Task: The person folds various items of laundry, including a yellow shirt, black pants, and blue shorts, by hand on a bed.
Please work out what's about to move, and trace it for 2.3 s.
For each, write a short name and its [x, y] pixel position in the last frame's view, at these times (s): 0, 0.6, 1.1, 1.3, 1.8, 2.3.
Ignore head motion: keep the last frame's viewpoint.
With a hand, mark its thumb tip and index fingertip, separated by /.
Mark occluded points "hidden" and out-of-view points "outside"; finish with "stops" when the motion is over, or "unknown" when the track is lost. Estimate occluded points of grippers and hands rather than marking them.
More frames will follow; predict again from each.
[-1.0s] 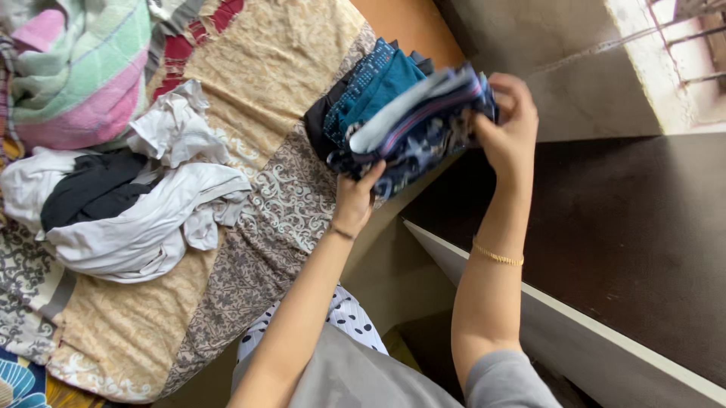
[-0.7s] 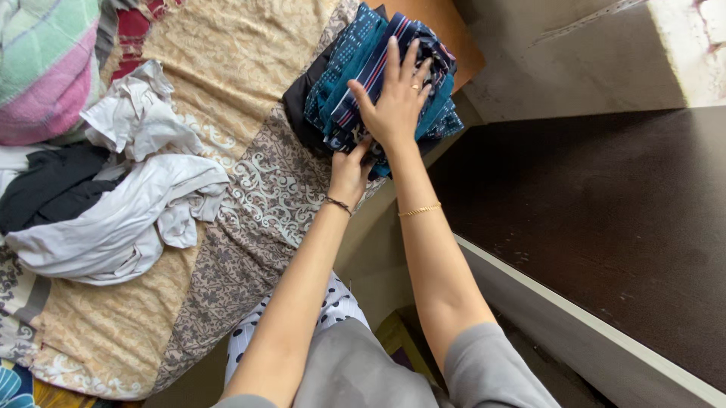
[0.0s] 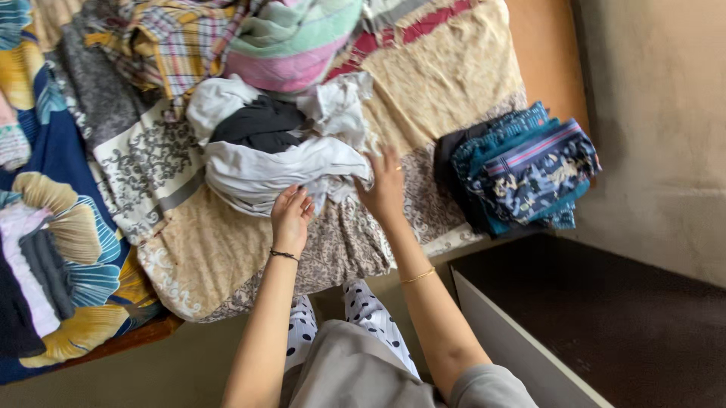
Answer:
white garment: [284, 172] [242, 176] [163, 170] outside [218, 191] [138, 230]
left hand: [302, 193]/[299, 185] [213, 203]/[212, 190] [85, 109]/[82, 94] outside [32, 135]/[59, 141] [118, 259]/[111, 250]
right hand: [355, 172]/[368, 146] [247, 169]/[227, 157] [37, 36]/outside unknown

